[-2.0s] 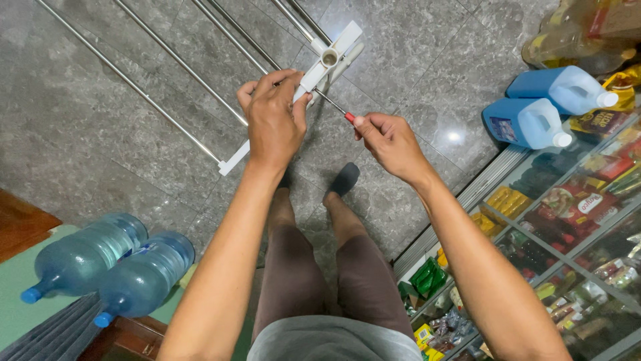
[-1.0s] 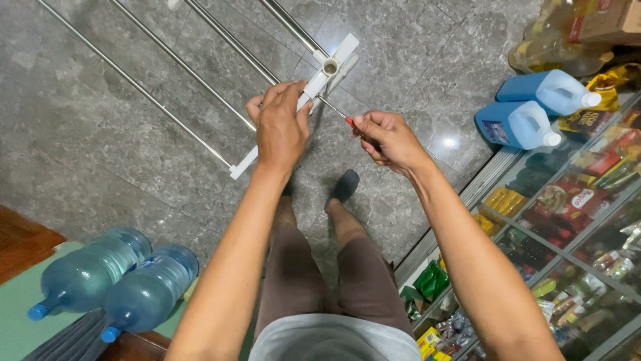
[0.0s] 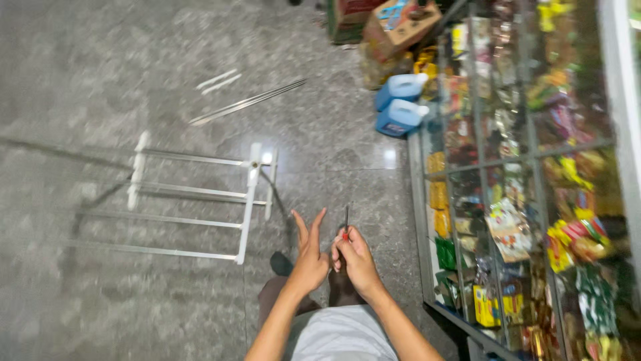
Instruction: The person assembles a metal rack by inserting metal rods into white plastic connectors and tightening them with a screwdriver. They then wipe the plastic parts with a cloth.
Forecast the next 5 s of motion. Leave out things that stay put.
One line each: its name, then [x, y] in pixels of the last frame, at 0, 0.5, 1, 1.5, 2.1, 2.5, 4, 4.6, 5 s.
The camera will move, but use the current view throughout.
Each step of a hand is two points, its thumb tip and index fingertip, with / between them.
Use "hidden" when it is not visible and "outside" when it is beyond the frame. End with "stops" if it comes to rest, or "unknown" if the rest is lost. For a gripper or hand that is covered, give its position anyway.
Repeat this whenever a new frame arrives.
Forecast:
red-collared screwdriver: [346, 236] [496, 230] outside outside outside [605, 117] [107, 350] outside outside
small metal screw: hidden hidden hidden hidden outside [554, 101] outside outside outside
left hand: [317, 249]/[324, 213] [455, 210]/[451, 214] [605, 140]/[603, 132] outside outside [548, 102]/[545, 96] outside outside outside
right hand: [339, 239]/[339, 240] [492, 218]/[474, 222] outside outside outside [575, 109]/[569, 103] outside outside outside

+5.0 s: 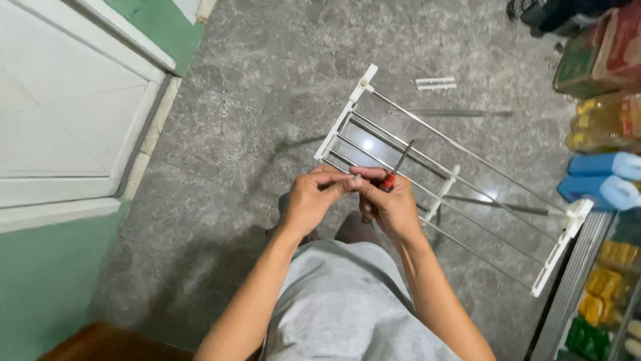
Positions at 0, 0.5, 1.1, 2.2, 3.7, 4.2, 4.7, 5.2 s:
red-collared screwdriver: [389, 182] [374, 163] [371, 131] [376, 115] [371, 111] [365, 111] stops
metal rack with white plastic connectors: [446, 180] [446, 180] [446, 180] [446, 180] [419, 159] [417, 141] stops
small metal screw: [355, 178] [344, 144] [352, 110] [359, 102] [353, 102] [348, 101] stops
left hand: [353, 185]/[354, 181] [338, 149]/[333, 130] [347, 108]/[347, 97] [340, 99]/[344, 104] [340, 93]/[344, 100] [323, 109]/[325, 114] [342, 98]/[342, 111] [341, 100]/[340, 112]
right hand: [359, 184]/[353, 175] [354, 148]/[354, 149] [359, 117]/[354, 120] [364, 106]/[362, 105] [357, 102]/[358, 104] [353, 102]/[352, 105] stops

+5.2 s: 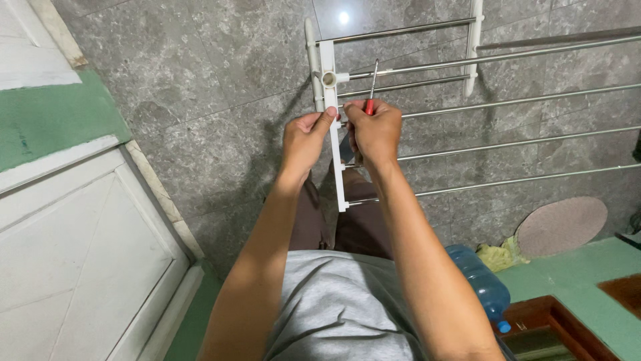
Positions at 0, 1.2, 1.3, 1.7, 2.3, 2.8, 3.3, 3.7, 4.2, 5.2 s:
red-collared screwdriver: [370, 106] [362, 110] [362, 108] [363, 109] [358, 106] [358, 119] [363, 156] [343, 163] [358, 183] [312, 188]
metal rack with white plastic connectors: [476, 110] [470, 116] [470, 114] [469, 113] [472, 111] [467, 110] [451, 117] [423, 126] [496, 146] [496, 146]
small metal screw: [340, 108] hidden hidden hidden hidden hidden hidden hidden hidden [309, 132]
left hand: [331, 111]/[337, 116] [336, 130]/[341, 128] [325, 117]/[342, 125] [334, 130]/[337, 132] [324, 119]/[331, 135] [323, 123]/[331, 129] [293, 142]/[301, 120] [309, 168]/[311, 139] [279, 151]/[320, 126] [292, 135]/[301, 126]
right hand: [348, 104]/[348, 110] [336, 112]/[341, 116] [338, 109]/[343, 119] [342, 117]/[341, 119] [338, 112]/[338, 118] [330, 124]/[328, 127] [339, 149]/[335, 153] [323, 158]/[320, 166] [332, 172]/[331, 165] [311, 150]/[307, 148]

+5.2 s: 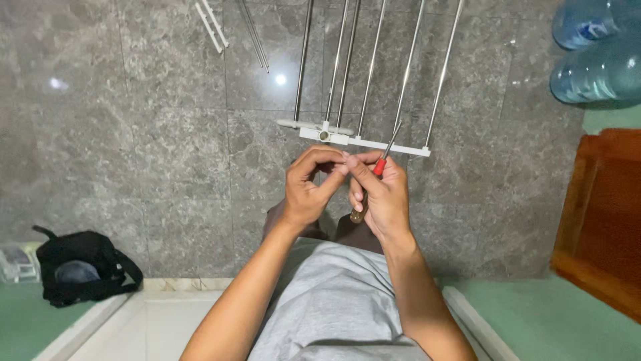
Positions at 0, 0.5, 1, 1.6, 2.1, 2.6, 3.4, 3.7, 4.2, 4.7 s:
red-collared screwdriver: [380, 167] [353, 218] [344, 222] [344, 227] [334, 220] [335, 230] [334, 177] stops
metal rack with white plastic connectors: [371, 75] [371, 75] [371, 75] [371, 75] [371, 75] [371, 75] [351, 141] stops
small metal screw: [345, 156] [318, 157] [312, 158] [320, 166] [329, 177] [337, 195] [339, 154] [336, 151] stops
left hand: [343, 167]/[340, 160] [308, 165]/[312, 156] [303, 158]/[316, 155] [311, 164]/[321, 160] [318, 175]/[328, 171] [327, 194]/[334, 193] [330, 152]/[342, 132] [332, 147]/[342, 135] stops
right hand: [355, 159]/[354, 161] [349, 235]/[347, 189] [340, 235]/[334, 193] [339, 240]/[338, 197] [330, 226]/[342, 184] [333, 234]/[345, 199] [331, 184]/[342, 158] [329, 178]/[340, 154] [331, 175]/[343, 150] [330, 181]/[340, 172]

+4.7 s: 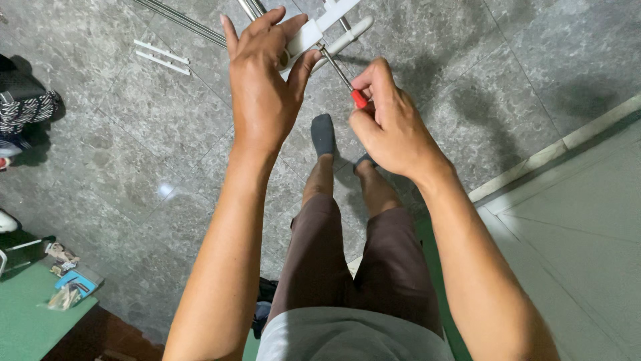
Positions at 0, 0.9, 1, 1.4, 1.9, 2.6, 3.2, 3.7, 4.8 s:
right hand: [356, 111]/[360, 83] [355, 119]/[366, 100] [354, 119]/[364, 102] [347, 123]/[356, 110] [356, 116]/[349, 120] [356, 113]/[374, 107] [372, 108]/[364, 122] [360, 118]/[365, 115] [356, 116]/[366, 119]

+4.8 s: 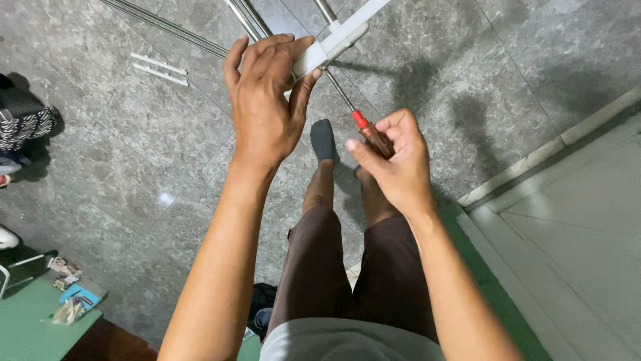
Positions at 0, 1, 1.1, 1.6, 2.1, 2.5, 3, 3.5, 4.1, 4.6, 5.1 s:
right hand: [360, 131]/[371, 133] [363, 126]/[361, 132] [366, 127]/[363, 129] [360, 135]/[373, 130] [359, 132]/[366, 135] [360, 132]/[369, 131] [364, 125]/[360, 131] [359, 133]/[365, 134] [360, 129]/[371, 131] [364, 124]/[363, 132] [372, 120]/[361, 136]

